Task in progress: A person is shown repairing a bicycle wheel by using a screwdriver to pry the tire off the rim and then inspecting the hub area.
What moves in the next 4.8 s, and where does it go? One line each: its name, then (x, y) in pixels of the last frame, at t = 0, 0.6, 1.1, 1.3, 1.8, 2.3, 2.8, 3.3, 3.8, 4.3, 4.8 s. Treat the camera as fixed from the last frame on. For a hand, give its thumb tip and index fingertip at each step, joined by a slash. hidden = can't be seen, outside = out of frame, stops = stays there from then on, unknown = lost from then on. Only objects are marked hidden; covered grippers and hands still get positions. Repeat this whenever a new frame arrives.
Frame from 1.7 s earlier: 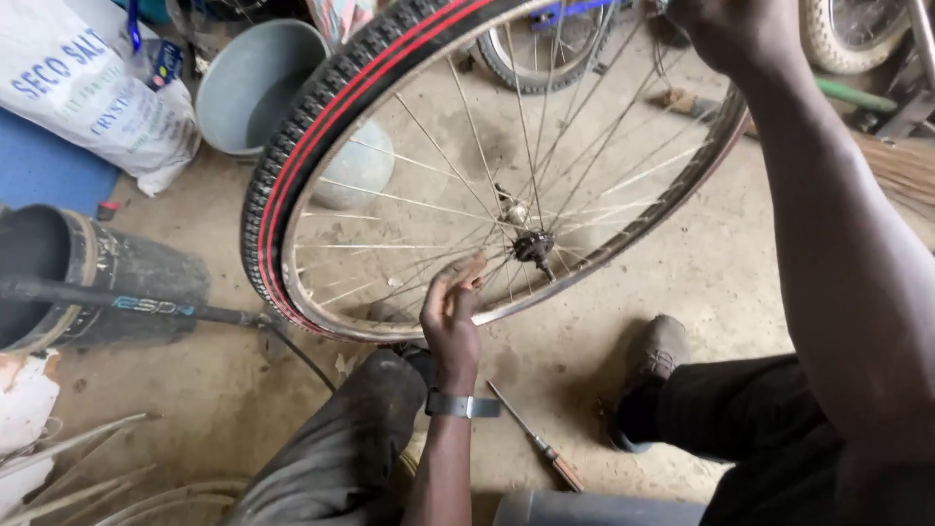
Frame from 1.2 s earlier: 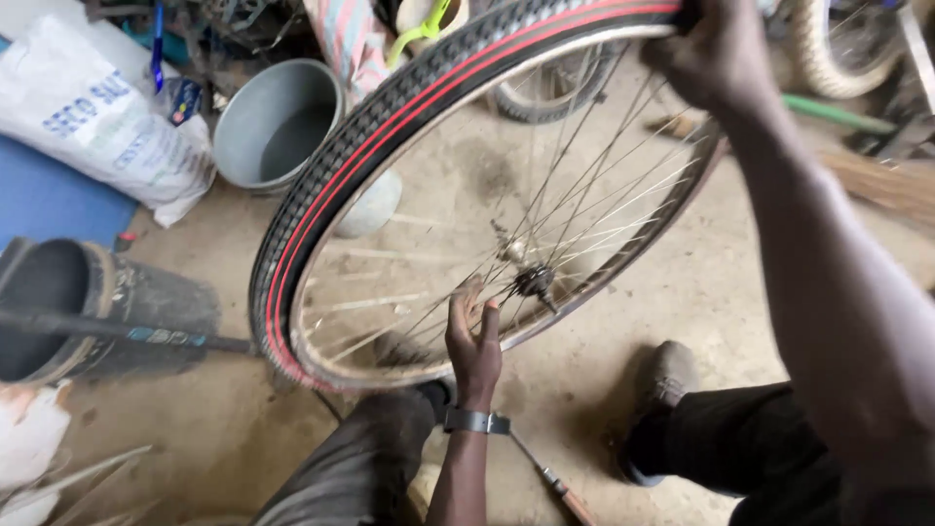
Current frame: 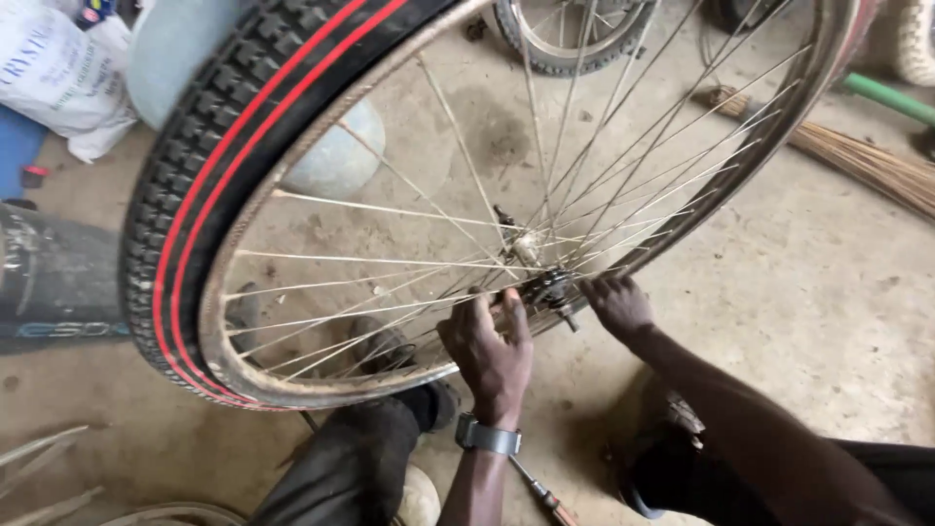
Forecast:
bicycle wheel with red-striped black tire: (523, 244) (529, 256) (525, 256) (522, 259) (518, 253) (521, 253) (527, 254) (526, 260) (537, 228) (541, 222) (558, 238)
left hand: (511, 293)/(502, 307) (511, 311)/(506, 324) (507, 311)/(499, 322) (503, 312)/(499, 323) (497, 309)/(491, 321) (495, 315)/(490, 327) (501, 316)/(495, 331) (505, 321)/(495, 331) (517, 279)/(510, 292) (525, 267)/(519, 278) (546, 282)/(532, 292)
right hand: (593, 295)/(585, 287) (596, 291)/(593, 293) (600, 297)/(580, 283) (597, 299)/(592, 297) (589, 292)/(589, 294) (593, 304)/(592, 302) (596, 303)/(596, 303) (595, 309)/(597, 309) (620, 332)/(614, 306) (601, 309)/(597, 302) (598, 312)/(599, 309)

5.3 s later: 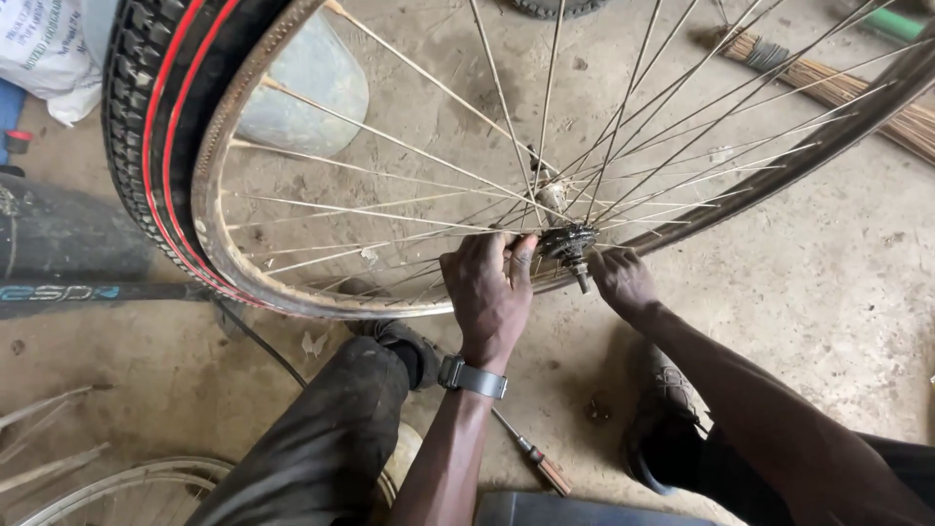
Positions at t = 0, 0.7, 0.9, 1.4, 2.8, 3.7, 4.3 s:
bicycle wheel with red-striped black tire: (551, 194) (551, 195) (554, 195) (557, 194) (560, 201) (560, 205) (568, 205)
left hand: (536, 235)/(518, 248) (535, 239)/(518, 249) (535, 237)/(518, 248) (537, 245)/(520, 255) (542, 253)/(523, 264) stops

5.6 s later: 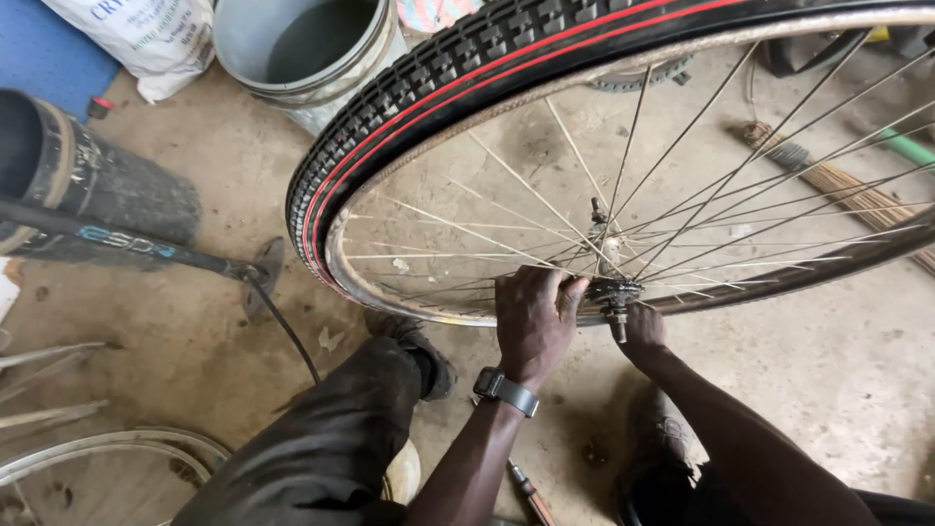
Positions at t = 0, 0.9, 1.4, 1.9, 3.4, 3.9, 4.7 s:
bicycle wheel with red-striped black tire: (606, 245) (620, 248) (620, 248) (619, 249) (586, 250) (567, 242) (579, 257)
left hand: (587, 280)/(567, 288) (596, 275)/(575, 281) (596, 275)/(577, 279) (595, 275)/(574, 280) (590, 281)/(573, 283) (568, 276)/(546, 272) (591, 292)/(568, 290)
right hand: (614, 316)/(626, 311) (616, 324)/(619, 318) (606, 310)/(607, 306) (608, 309)/(607, 307) (609, 320)/(601, 308) stops

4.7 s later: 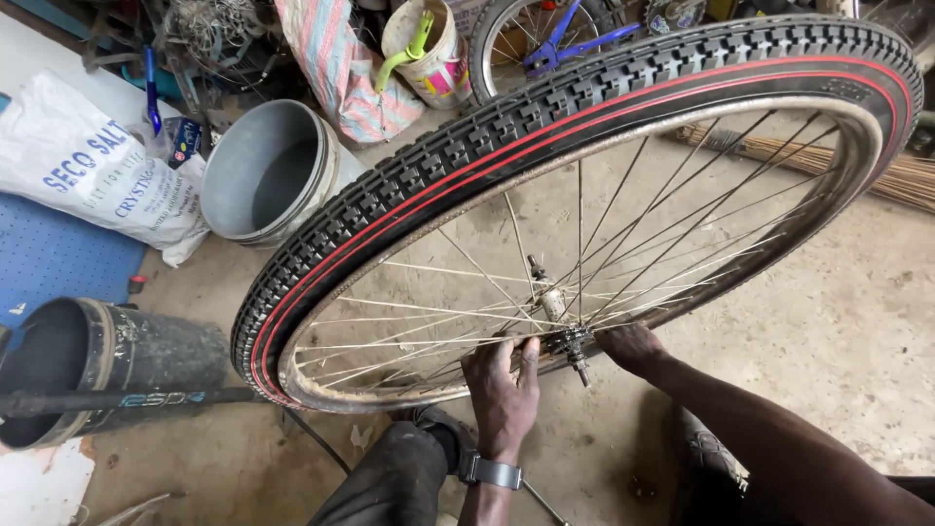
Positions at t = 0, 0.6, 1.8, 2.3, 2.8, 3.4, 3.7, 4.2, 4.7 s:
bicycle wheel with red-striped black tire: (551, 300) (562, 317) (528, 295) (549, 305) (552, 317) (572, 311) (564, 323) stops
left hand: (537, 340)/(525, 341) (547, 352)/(541, 357) (480, 317)/(474, 327) (479, 345)/(469, 356) (485, 362)/(476, 368) (503, 354)/(497, 358) (500, 369)/(491, 375) stops
right hand: (614, 344)/(601, 338) (608, 343)/(605, 344) (531, 406)/(523, 395) (561, 403)/(553, 393) (563, 417)/(556, 407) (555, 419)/(550, 411) (553, 413)/(548, 405) (551, 412)/(547, 404) (552, 403)/(550, 397)

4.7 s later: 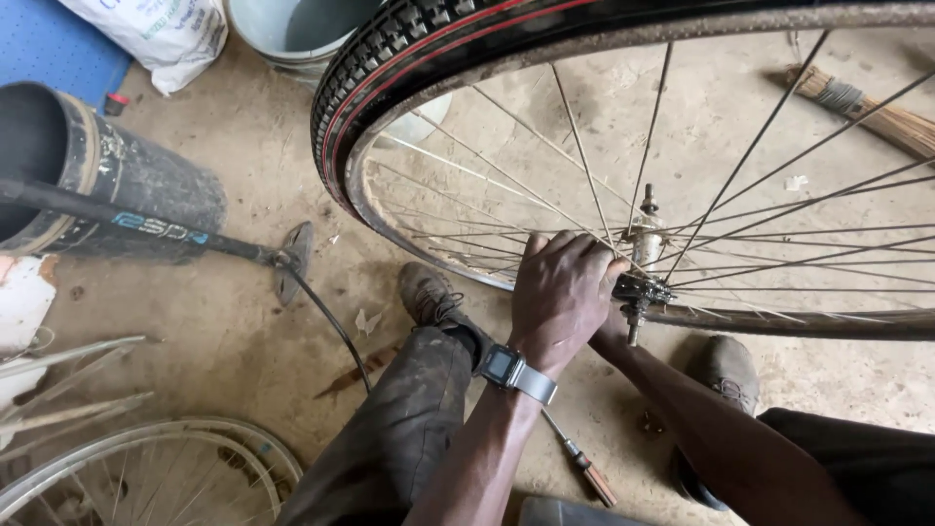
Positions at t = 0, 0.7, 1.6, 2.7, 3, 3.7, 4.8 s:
bicycle wheel with red-striped black tire: (646, 243) (647, 246) (643, 244) (647, 244) (652, 252) (673, 275) (686, 296)
left hand: (632, 262)/(604, 270) (632, 265)/(605, 275) (635, 263)/(603, 273) (638, 259)/(610, 268) (643, 266)/(614, 275) (654, 293)/(647, 299) (659, 320)/(638, 335)
right hand: (576, 332)/(574, 325) (580, 325)/(579, 320) (591, 328)/(592, 326) (586, 325)/(588, 325) (553, 265)/(557, 265) (646, 407)/(646, 413) (639, 407)/(643, 407)

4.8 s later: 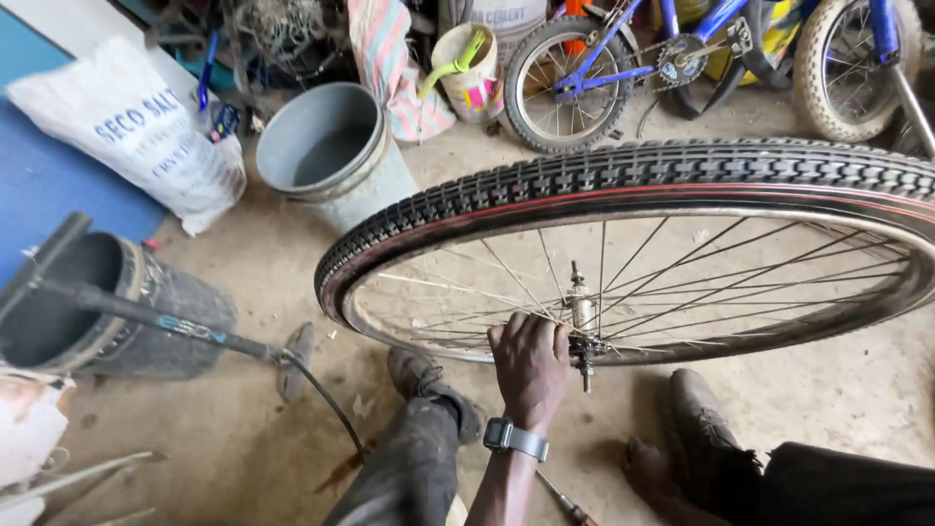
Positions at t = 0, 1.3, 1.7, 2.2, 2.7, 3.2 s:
bicycle wheel with red-striped black tire: (580, 304) (593, 250) (596, 250) (601, 260) stops
left hand: (566, 324)/(556, 339) (570, 280)/(575, 273) (573, 288)/(578, 280) (590, 298)/(591, 292) (593, 302)/(593, 298) (588, 291)/(592, 288)
right hand: (626, 457)/(630, 456) (558, 355)/(564, 361) (554, 355)/(557, 352) (556, 369)/(555, 369) (563, 368)/(564, 371) (586, 382)/(570, 380)

